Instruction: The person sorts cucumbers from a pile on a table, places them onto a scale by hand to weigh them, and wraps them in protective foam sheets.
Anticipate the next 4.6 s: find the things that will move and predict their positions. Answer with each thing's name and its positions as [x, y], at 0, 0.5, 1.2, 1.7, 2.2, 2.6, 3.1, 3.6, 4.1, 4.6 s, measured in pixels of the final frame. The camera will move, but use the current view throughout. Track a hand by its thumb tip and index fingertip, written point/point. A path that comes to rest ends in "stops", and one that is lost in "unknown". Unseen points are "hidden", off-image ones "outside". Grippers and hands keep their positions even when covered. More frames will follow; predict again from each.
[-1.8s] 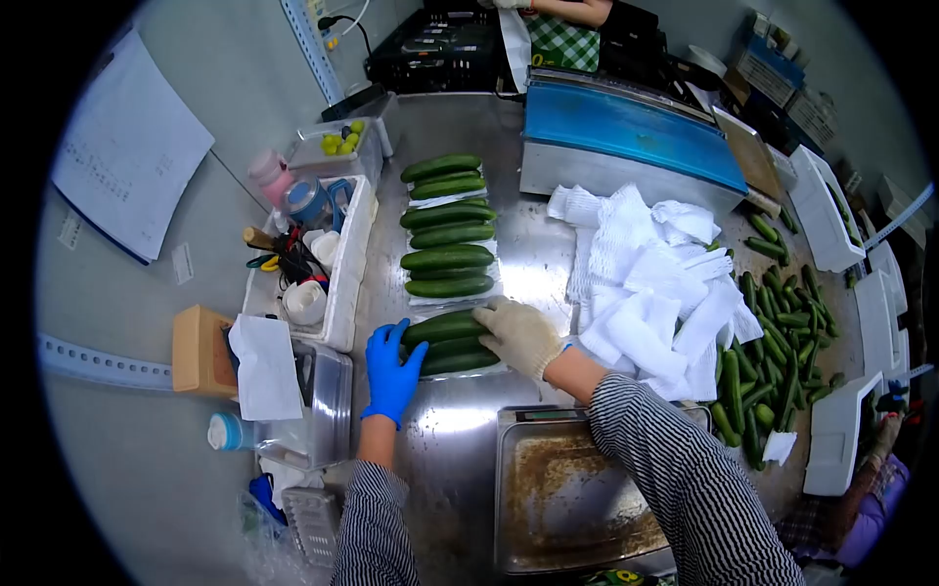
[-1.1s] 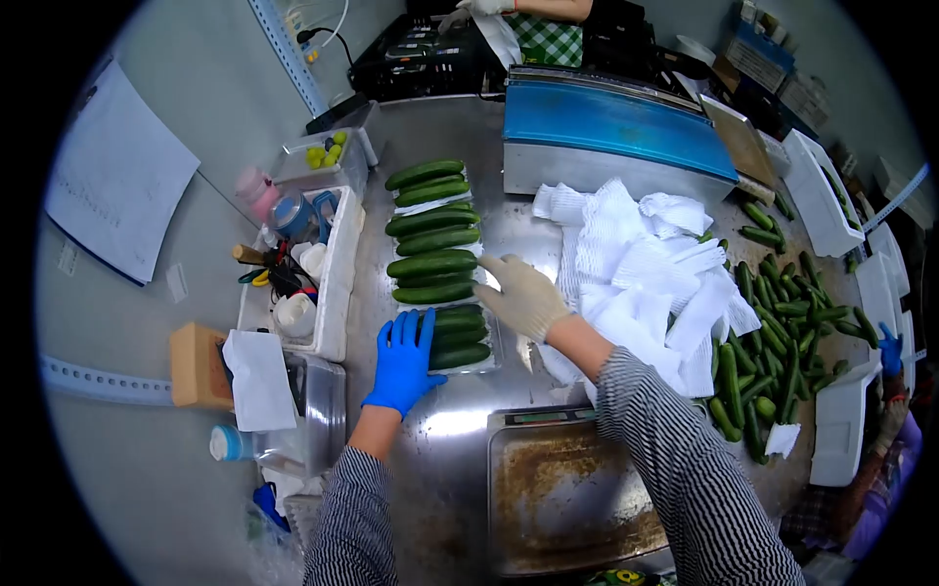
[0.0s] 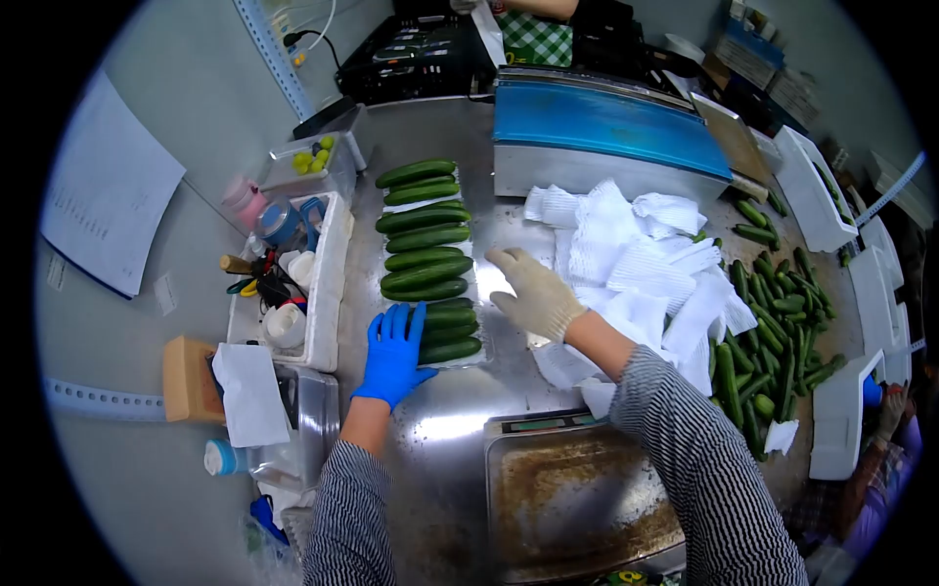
long cucumber: hidden hidden [734, 389] [719, 418] [750, 395] [753, 374] [768, 397] [756, 398] [783, 406] [692, 441]
thick cucumber: hidden hidden hidden hidden hidden hidden [791, 398] [776, 407] [796, 412] [707, 439]
stubby green cucumber: hidden hidden hidden hidden [815, 349] [824, 299] hidden hidden hidden hidden
left hand: [433, 370]/[420, 304] [420, 324]/[419, 255] [590, 394]/[603, 327] [767, 427]/[758, 426] [789, 403]/[780, 396] [790, 381]/[779, 365] [797, 404]/[786, 394] [780, 406]/[769, 394] [803, 426]/[790, 400] [710, 459]/[688, 452]
right hand: [498, 294]/[491, 256] [724, 475]/[727, 455] [791, 405]/[803, 394] [816, 387]/[823, 378] [807, 360]/[814, 346] [824, 304]/[824, 296] [817, 343]/[822, 342] [826, 319]/[828, 305] [817, 382]/[812, 365] [800, 310]/[803, 304]

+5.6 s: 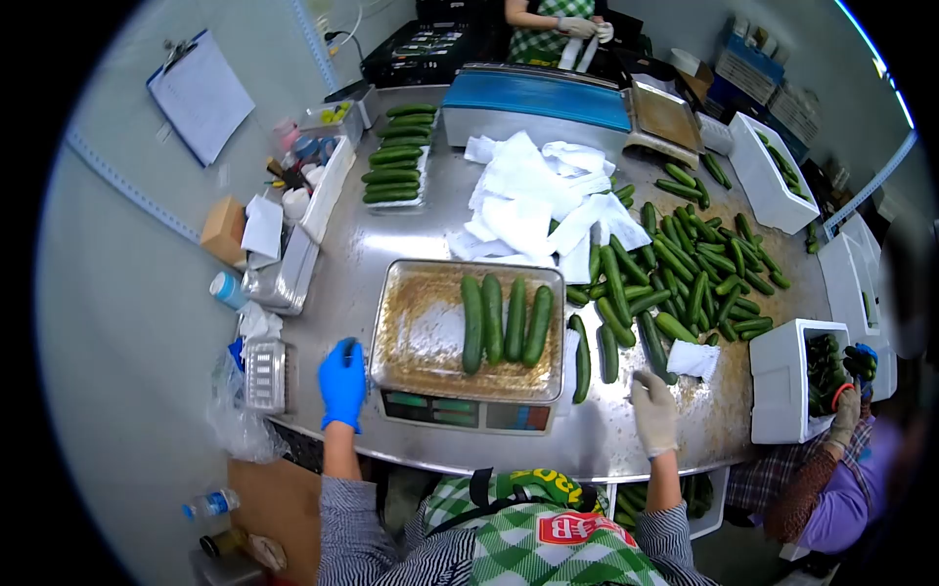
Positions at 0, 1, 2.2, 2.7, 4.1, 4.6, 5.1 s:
slim cucumber: [515, 318] [515, 318] [517, 311] [510, 320] [606, 351] stops
clear plastic tray: [264, 375] [264, 367] [266, 356] [272, 351] [326, 361] [354, 351] [454, 300]
left hand: [359, 347]/[352, 339] [274, 385]/[273, 389] [286, 375]/[285, 390] [297, 354]/[295, 372] [348, 359]/[355, 372] [367, 333]/[376, 340] [410, 328]/[402, 329]
right hand: [635, 384]/[638, 374] [541, 424]/[546, 414] [489, 365]/[504, 330] [537, 334]/[537, 333] [601, 385]/[611, 372] [664, 355]/[668, 356] [693, 305]/[707, 297]

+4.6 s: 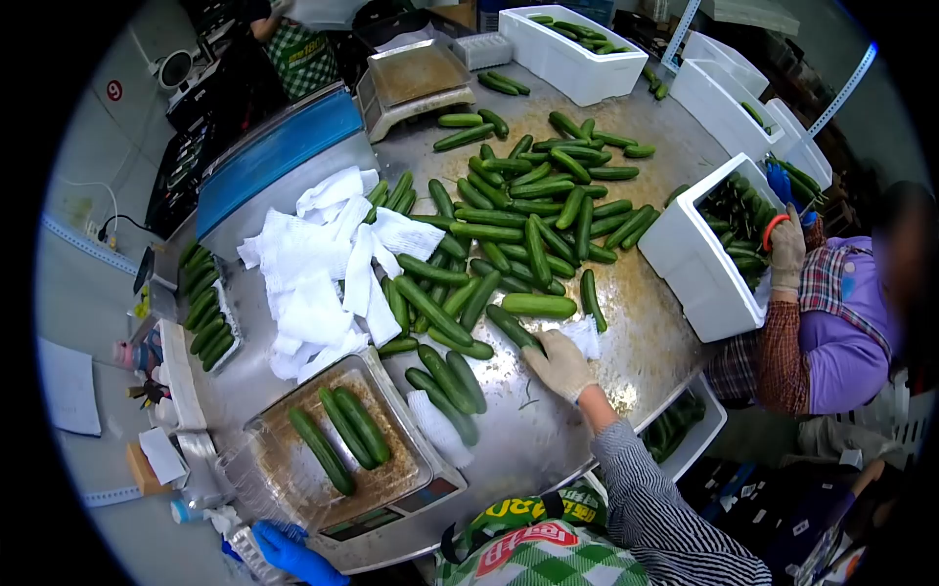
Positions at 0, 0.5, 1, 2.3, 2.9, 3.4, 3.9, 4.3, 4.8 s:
light green cucumber: hidden hidden [392, 395] [375, 413] stops
long dark cucumber: hidden hidden hidden hidden hidden hidden hidden [594, 218] [508, 296]
clear plastic tray: [252, 548] [271, 476] [249, 520] [388, 533] [385, 535] [446, 552] [517, 513] [527, 479] [550, 487]
white foam net sheet: hidden hidden hidden [390, 543] [383, 522] [444, 546] [520, 506] [535, 467] [549, 478]
curved dark cucumber: [515, 330] [508, 354] stops
left hand: [255, 521]/[267, 517] [261, 519]/[262, 516] [251, 559]/[276, 566] [379, 557]/[389, 549] [409, 567]/[408, 562] [442, 583]/[445, 575] [492, 538]/[504, 519] [516, 502]/[515, 474] [524, 507]/[523, 498]
right hand: [524, 354]/[534, 346] [532, 269]/[546, 247] [401, 430]/[390, 392] [418, 547]/[416, 515] [415, 558]/[400, 552] [428, 539]/[408, 499] [523, 399]/[525, 391] [596, 230]/[596, 228] [545, 300]/[534, 315]

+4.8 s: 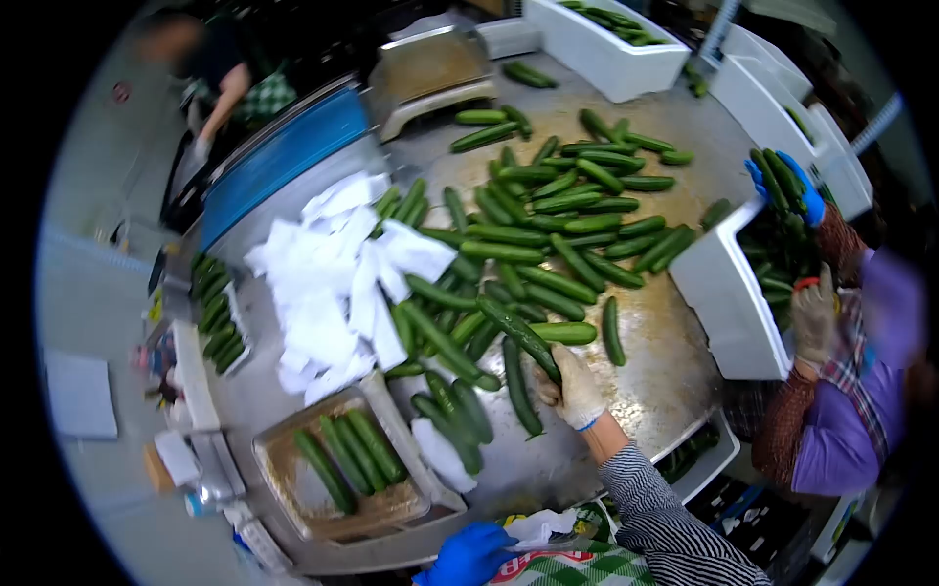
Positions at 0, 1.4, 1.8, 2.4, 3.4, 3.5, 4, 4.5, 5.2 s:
short cucumber: [361, 453] [361, 453] [361, 453] [361, 453] [340, 445] [343, 440] [341, 442] [345, 461] [339, 448]
light green cucumber: [377, 445] [348, 444] [477, 369] [504, 365] hidden hidden hidden hidden hidden
long dark cucumber: [519, 334] [362, 450] [362, 450] [362, 450] [362, 450] [362, 450] [362, 450] [344, 436] [330, 430]
clear plastic tray: [540, 536] outside outside outside outside [370, 585] [313, 569] [271, 557] [301, 501]
white foam net sheet: [540, 527] outside outside outside [374, 585] [368, 582] [311, 565] [269, 554] [299, 499]
left hand: [511, 553]/[513, 543] outside outside outside outside outside outside [291, 578]/[279, 575] [311, 525]/[308, 519]
right hand: [559, 343]/[545, 357] [367, 492]/[349, 479] [497, 406]/[498, 385] [510, 409]/[519, 384] [333, 502]/[326, 473] [331, 490]/[324, 461] [335, 493]/[335, 458] [344, 496]/[339, 467] [348, 498]/[329, 439]

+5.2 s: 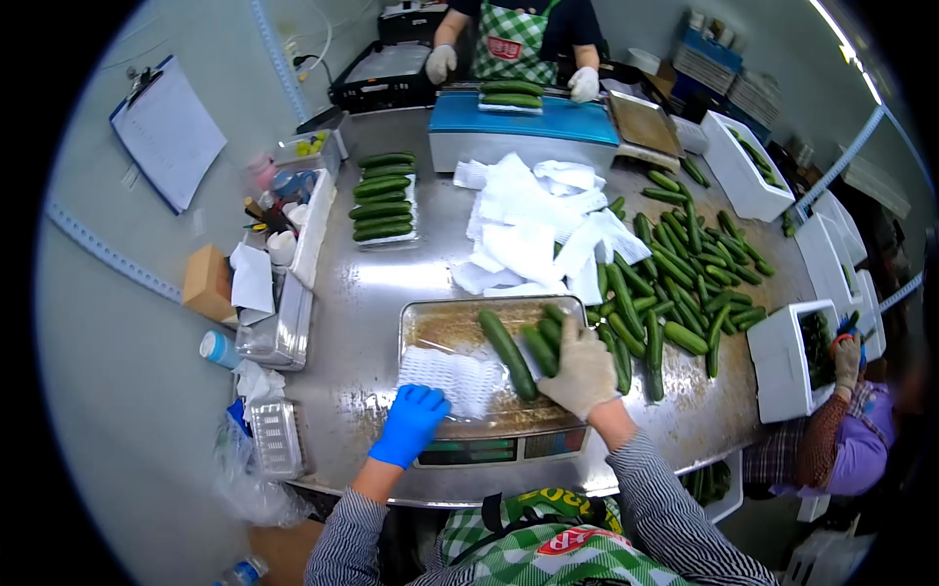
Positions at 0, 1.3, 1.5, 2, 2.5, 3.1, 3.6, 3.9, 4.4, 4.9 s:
long cucumber: [508, 355] [508, 355] [453, 400] [460, 404] [460, 404] [468, 404] [469, 409] [473, 410] [392, 306] [385, 278]
thick cucumber: [538, 350] [463, 386] [463, 386] [463, 386] [463, 386] hidden hidden hidden hidden hidden
short cucumber: [553, 335] [458, 358] [467, 368] [467, 368] hidden hidden hidden hidden hidden hidden
long dark cucumber: [559, 315] [516, 338] [516, 338] [495, 352] [473, 361] [479, 365] [482, 368] [483, 370] [393, 269] [385, 252]
clear plastic tray: [449, 384] [454, 391] [455, 392] [457, 395] [462, 396] [477, 396] [470, 401] [473, 403] [386, 292] [384, 271]
white foam net sheet: [449, 381] [432, 378] [426, 381] [433, 401] [453, 410] [467, 410] [461, 415] [464, 419] [414, 339] [384, 285]
left hand: [438, 416]/[446, 406] [441, 423]/[452, 409] [443, 423]/[449, 413] [444, 417]/[421, 382] [453, 396]/[414, 352] [423, 371]/[426, 360] [431, 381]/[424, 364] [433, 375]/[437, 360] [341, 275]/[353, 274] [350, 255]/[356, 253]
right hand: [550, 381]/[578, 315] [482, 377]/[490, 359] [473, 430]/[476, 407] [524, 382]/[531, 356] [512, 392]/[497, 372] [519, 405]/[526, 363] [552, 389]/[557, 388] [518, 385]/[537, 365] [425, 258]/[446, 249] [401, 244]/[422, 244]

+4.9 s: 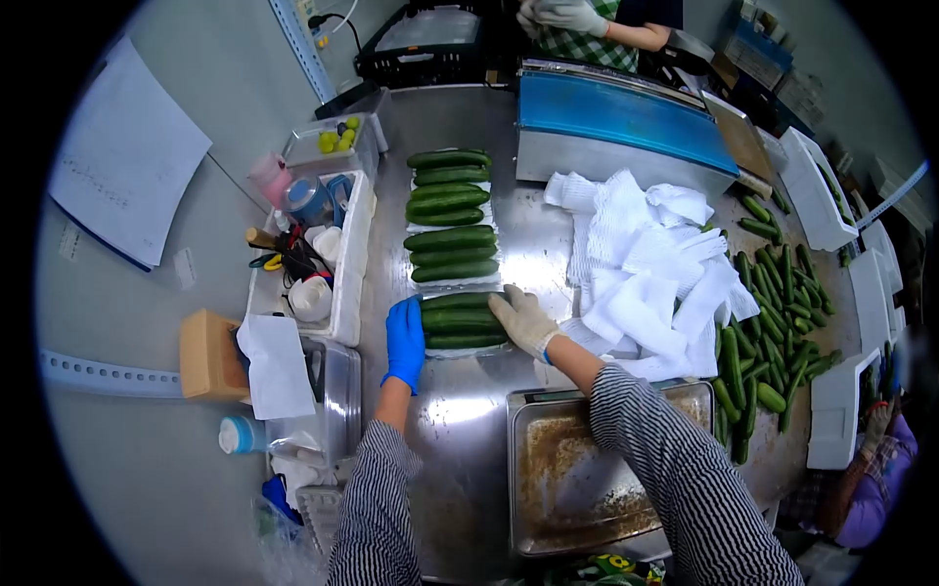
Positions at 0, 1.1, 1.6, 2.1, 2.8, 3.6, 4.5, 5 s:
dark green cucumber: hidden hidden hidden hidden hidden hidden [827, 267] [731, 421]
left hand: [412, 307]/[416, 298] [353, 528]/[347, 527] [380, 534]/[369, 531] [467, 457]/[454, 452] [546, 298]/[536, 300] unknown
right hand: [491, 300]/[510, 289] [647, 549]/[636, 535] [760, 402]/[771, 385] [762, 385]/[770, 369] [798, 303]/[800, 296] unknown

